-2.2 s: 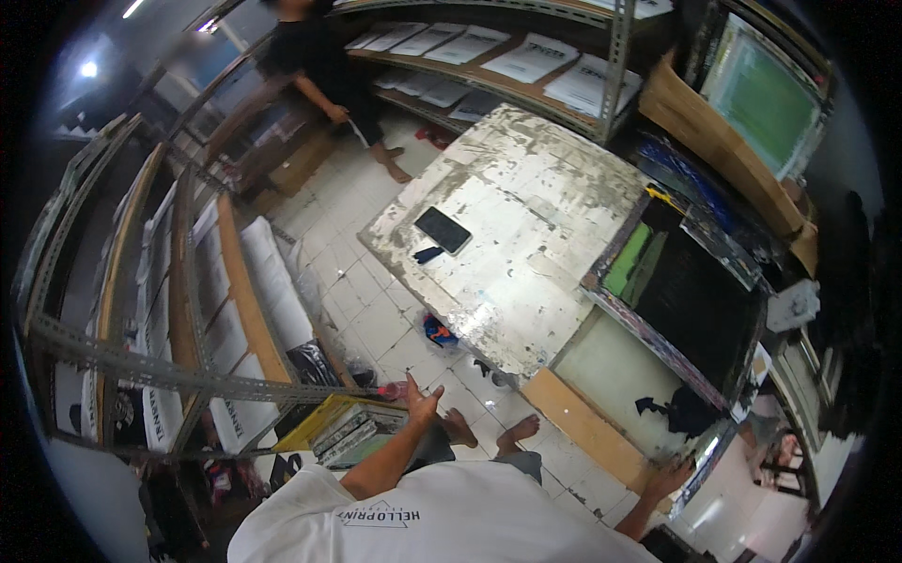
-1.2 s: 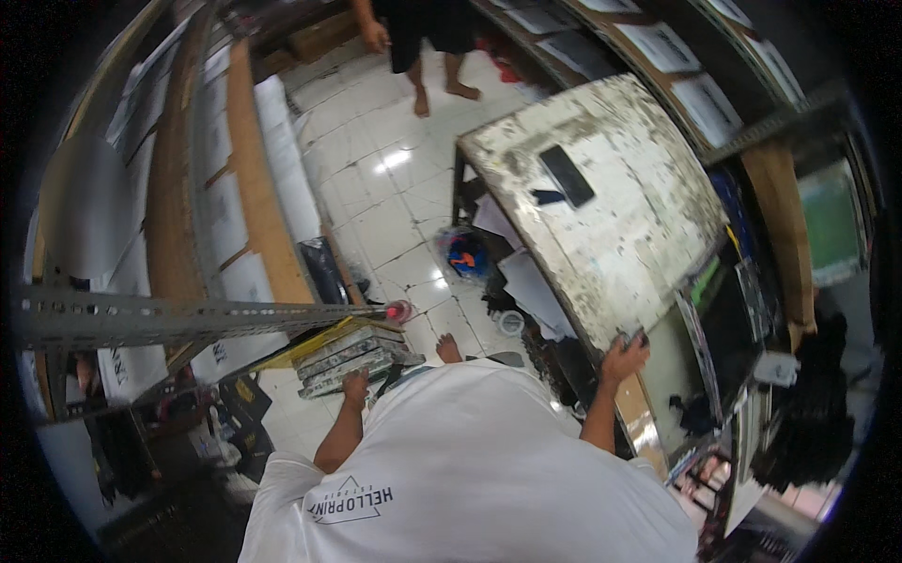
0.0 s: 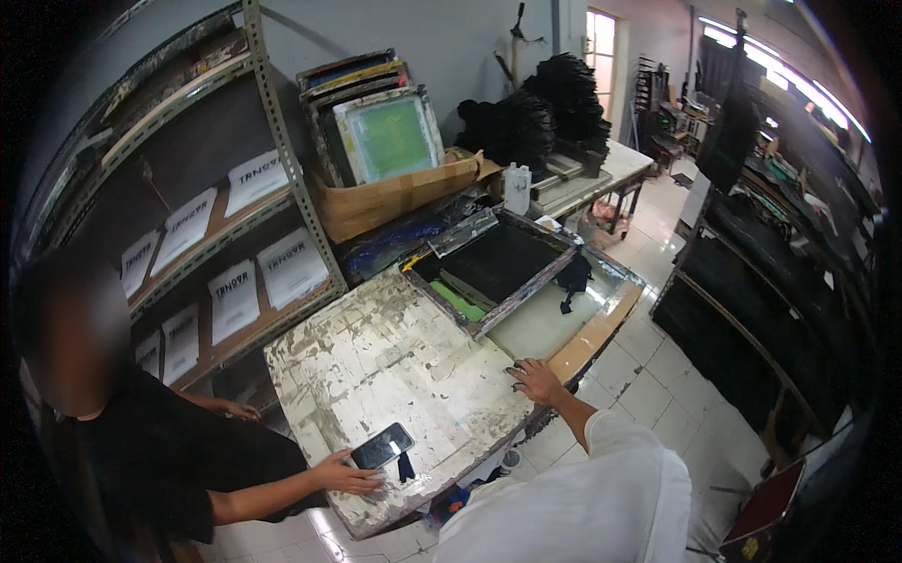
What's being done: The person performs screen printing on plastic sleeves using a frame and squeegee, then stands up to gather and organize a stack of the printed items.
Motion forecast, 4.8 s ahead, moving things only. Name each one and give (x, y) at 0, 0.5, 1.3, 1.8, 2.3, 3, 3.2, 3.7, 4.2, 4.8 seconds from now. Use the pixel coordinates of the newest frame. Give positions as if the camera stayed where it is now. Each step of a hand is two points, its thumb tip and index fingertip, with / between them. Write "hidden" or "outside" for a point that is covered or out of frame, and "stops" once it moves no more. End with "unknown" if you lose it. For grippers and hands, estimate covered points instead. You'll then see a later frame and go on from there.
left hand: (394, 491)/(402, 494) outside outside outside outside outside outside outside outside outside
right hand: (518, 388)/(510, 370) (484, 404)/(490, 384) outside (306, 541)/(306, 534) (327, 540)/(332, 532) (338, 540)/(343, 531) (331, 542)/(335, 534) (316, 543)/(321, 541) (319, 540)/(325, 537) outside

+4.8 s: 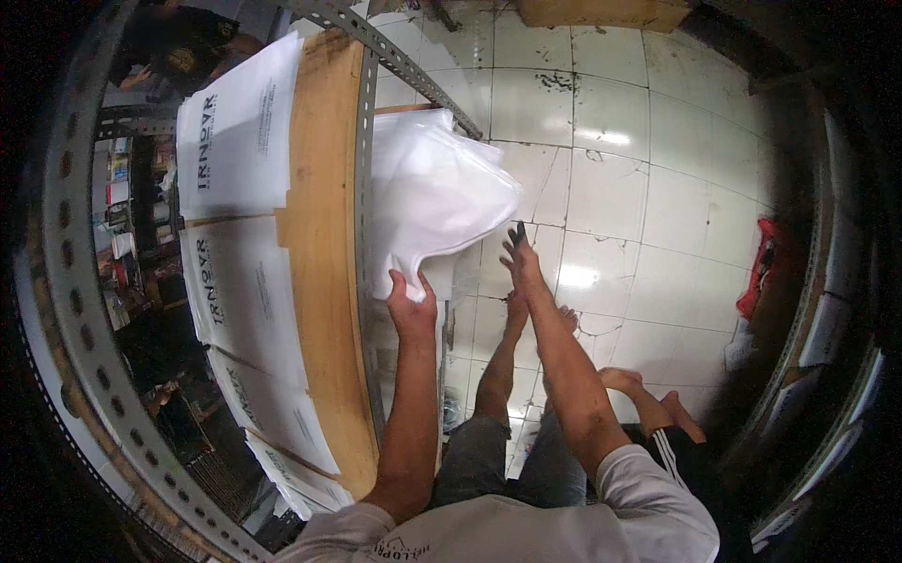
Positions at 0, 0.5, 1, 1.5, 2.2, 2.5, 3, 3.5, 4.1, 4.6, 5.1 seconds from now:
stack of white plastic sleeves: (437, 200) (425, 223) (422, 209) (520, 228) (665, 394) (693, 480) (694, 549) outside outside outside outside
left hand: (387, 268)/(393, 261) (419, 296)/(428, 291) (431, 309)/(430, 313) (458, 286)/(465, 269) (661, 365)/(659, 341) (699, 481)/(708, 451) outside/(713, 542) outside outside outside outside
right hand: (515, 236)/(523, 223) (460, 158)/(506, 155) (446, 169)/(465, 143) (541, 287)/(568, 262) (638, 455)/(666, 454) (637, 534)/(668, 549) outside outside outside outside/(530, 557) outside

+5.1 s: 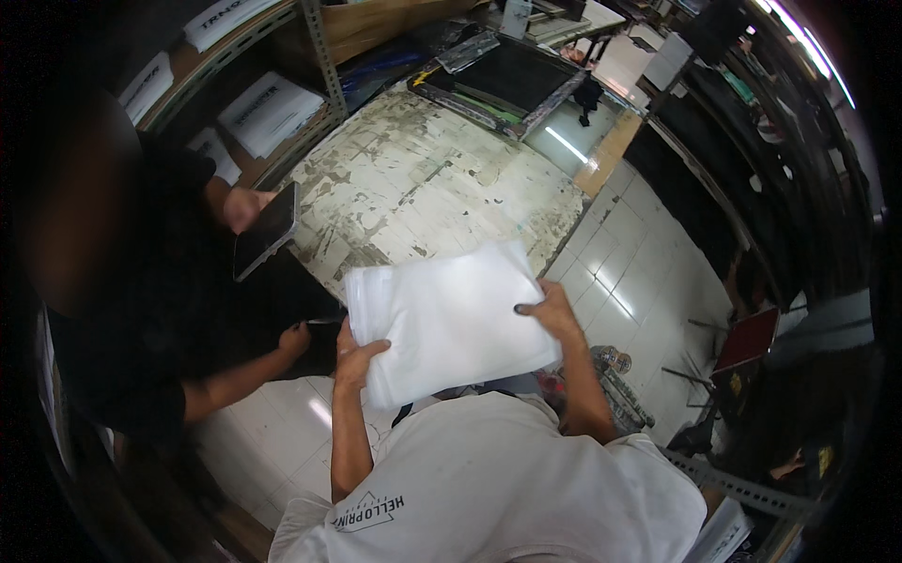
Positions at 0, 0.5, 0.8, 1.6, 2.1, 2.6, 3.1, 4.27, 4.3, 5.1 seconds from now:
stack of white plastic sleeves: (451, 321) (463, 231) (453, 235) (429, 259) (430, 255) (412, 206) (399, 205) (360, 198) stops
left hand: (386, 343)/(363, 309) (408, 257)/(377, 244) (406, 257)/(373, 247) (383, 296)/(359, 294) (387, 294)/(361, 291) (393, 273)/(348, 278) (361, 263)/(333, 264) (413, 268)/(370, 258) (420, 275)/(377, 265) (454, 452)/(445, 466)
right hand: (517, 308)/(522, 290) (515, 204)/(513, 188) (501, 210)/(498, 199) (480, 223)/(476, 207) (472, 220)/(470, 200) (483, 185)/(481, 161) (456, 166)/(451, 157) (445, 203)/(426, 178) (445, 200)/(426, 176) (438, 299)/(415, 273)

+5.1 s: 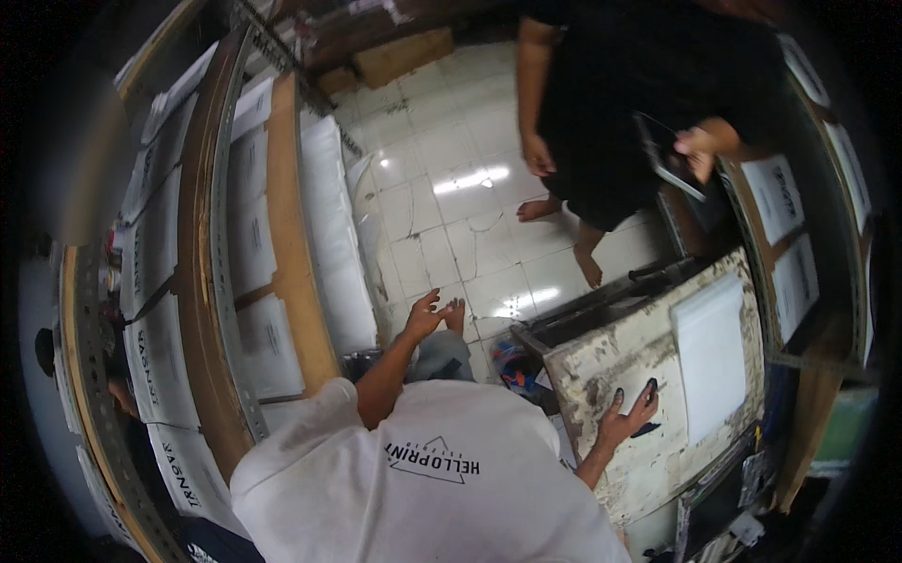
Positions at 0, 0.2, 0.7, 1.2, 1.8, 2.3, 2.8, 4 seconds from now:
stack of white plastic sleeves: hidden hidden (333, 252) (332, 253) (334, 266) (335, 272) (342, 273) (664, 335)
left hand: (452, 309)/(436, 289) (424, 304)/(409, 294) (335, 273)/(342, 292) (333, 272)/(324, 298) (328, 282)/(331, 299) (334, 294)/(331, 307) (348, 309)/(344, 312) (712, 439)/(733, 387)
right hand: (624, 387)/(653, 378) (579, 336)/(605, 319) (571, 338)/(597, 325) (575, 343)/(600, 333) (577, 343)/(601, 335) (577, 343)/(601, 334) (565, 333)/(588, 320) (658, 404)/(643, 372)

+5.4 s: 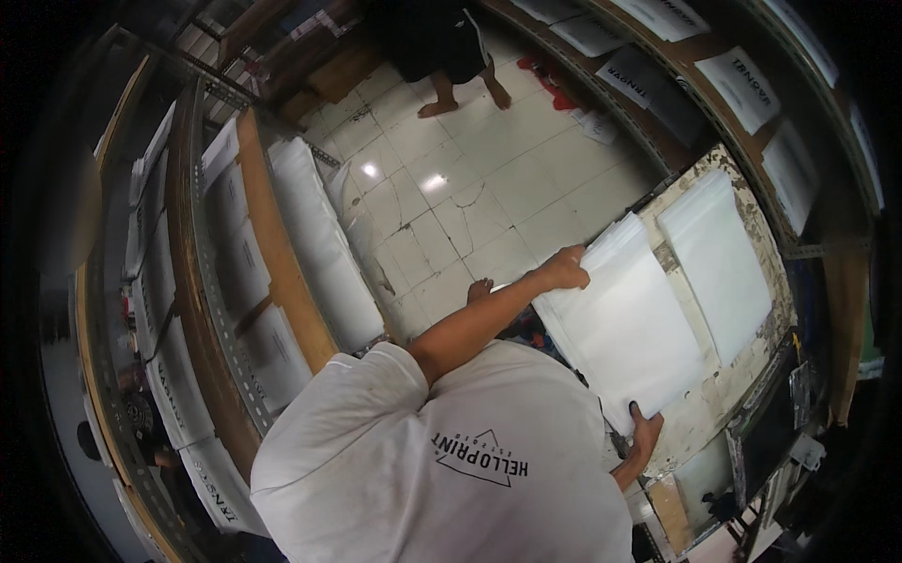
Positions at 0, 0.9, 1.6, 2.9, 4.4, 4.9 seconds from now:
stack of white plastic sleeves: (623, 324) (628, 324) (693, 312) (717, 313) (726, 243) (726, 243)
left hand: (583, 283)/(582, 262) (594, 284)/(585, 255) (604, 266)/(607, 229) (692, 256)/(688, 237) (494, 312)/(483, 292) (356, 282)/(366, 290)
right hand: (635, 405)/(647, 395) (658, 379)/(655, 387) (682, 407)/(688, 404) (736, 371)/(738, 367) (629, 295)/(645, 267) (609, 266)/(635, 249)

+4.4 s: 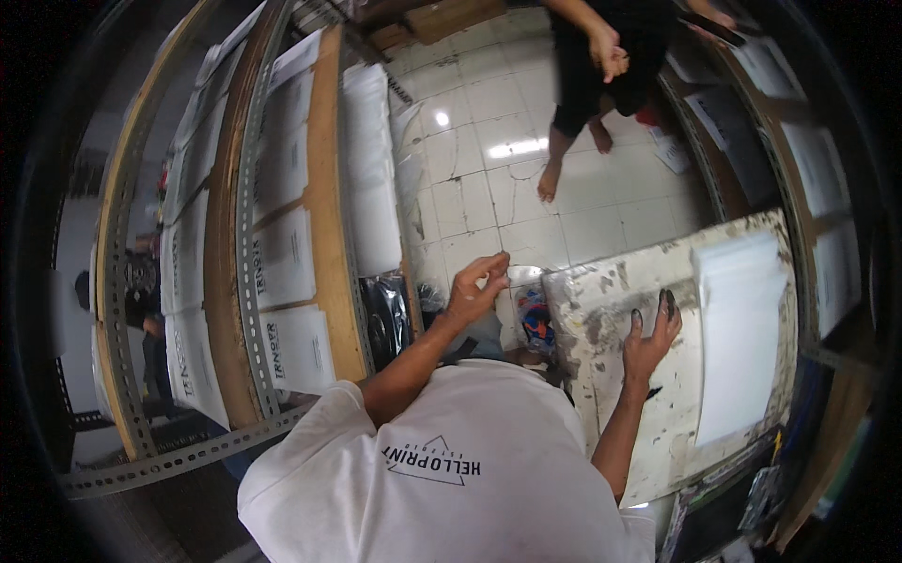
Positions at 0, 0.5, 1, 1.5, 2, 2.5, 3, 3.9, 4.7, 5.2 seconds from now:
stack of white plastic sleeves: hidden hidden (368, 178) (369, 183) (371, 194) (374, 196) (375, 197) (373, 194) (377, 210) (402, 213)
left hand: (505, 281)/(502, 258) (388, 212)/(395, 223) (363, 177)/(356, 212) (367, 191)/(353, 214) (368, 204)/(356, 225) (362, 204)/(362, 217) (371, 204)/(360, 224) (371, 204)/(356, 221) (374, 229)/(372, 235) (412, 221)/(400, 219)
right hand: (640, 316)/(665, 295) (632, 281)/(663, 275) (644, 290)/(679, 287) (646, 291)/(680, 288) (647, 293)/(685, 292) (648, 294)/(687, 292) (649, 291)/(686, 289) (648, 289)/(684, 287) (649, 290)/(681, 285) (638, 280)/(668, 273)

